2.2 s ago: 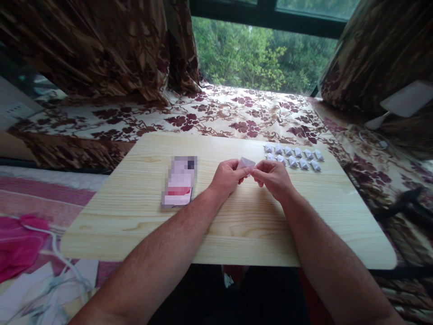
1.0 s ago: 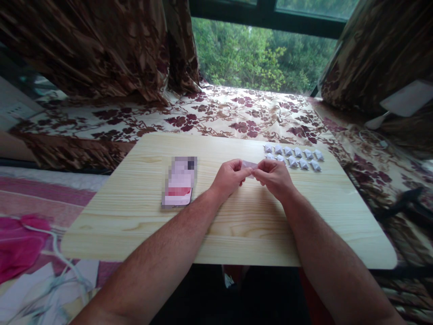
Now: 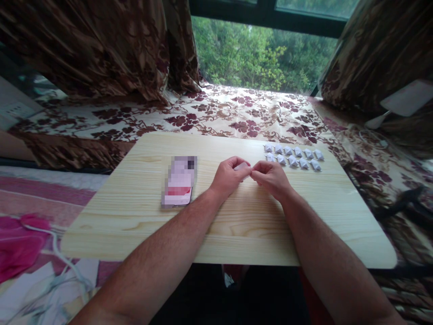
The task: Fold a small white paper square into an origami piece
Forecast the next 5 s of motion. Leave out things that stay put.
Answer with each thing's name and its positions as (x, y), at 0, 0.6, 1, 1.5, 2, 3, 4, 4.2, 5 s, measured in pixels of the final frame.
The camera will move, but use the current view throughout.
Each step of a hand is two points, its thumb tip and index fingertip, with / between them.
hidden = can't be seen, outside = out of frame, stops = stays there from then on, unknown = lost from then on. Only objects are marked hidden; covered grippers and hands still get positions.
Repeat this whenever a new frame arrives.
small white folded paper: (245, 167) (248, 173) (245, 169) (245, 172) (247, 172) stops
right hand: (251, 173)/(254, 178) (253, 169)/(254, 169) (253, 176)/(250, 162) (253, 174)/(250, 169) (252, 170)/(252, 169) (252, 166)/(256, 167) (251, 166)/(253, 166) (251, 166)/(253, 167) (249, 166)/(252, 171)

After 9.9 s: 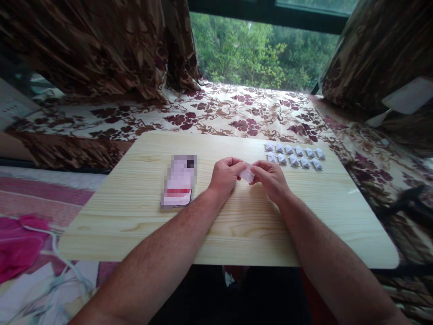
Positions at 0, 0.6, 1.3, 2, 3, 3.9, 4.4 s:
small white folded paper: (248, 174) (248, 174) (248, 174) (249, 177) (250, 173) (249, 165) (248, 168)
right hand: (249, 168)/(250, 173) (247, 172)/(250, 175) (248, 172)/(251, 174) (251, 168)/(254, 173) (252, 169)/(253, 166) (253, 165)/(259, 159) (251, 168)/(254, 161)

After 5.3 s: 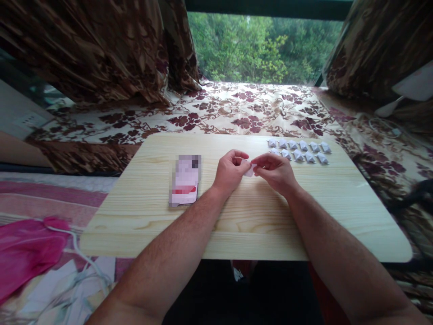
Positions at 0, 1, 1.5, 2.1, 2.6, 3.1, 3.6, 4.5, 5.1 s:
small white folded paper: (250, 170) (247, 161) (248, 158) (246, 159) (246, 159) (246, 159) (245, 159) (248, 157) (248, 157)
left hand: (253, 163)/(248, 158) (257, 164)/(253, 167) stops

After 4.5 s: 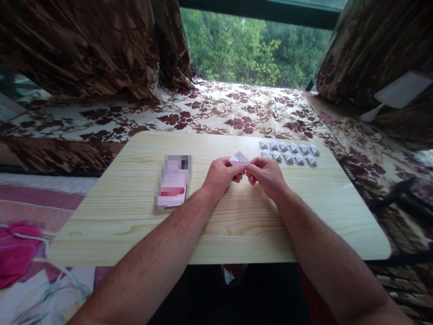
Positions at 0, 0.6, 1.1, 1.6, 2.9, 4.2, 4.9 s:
small white folded paper: (239, 159) (239, 158) (239, 159) (239, 160) (237, 162) (238, 165) (241, 168)

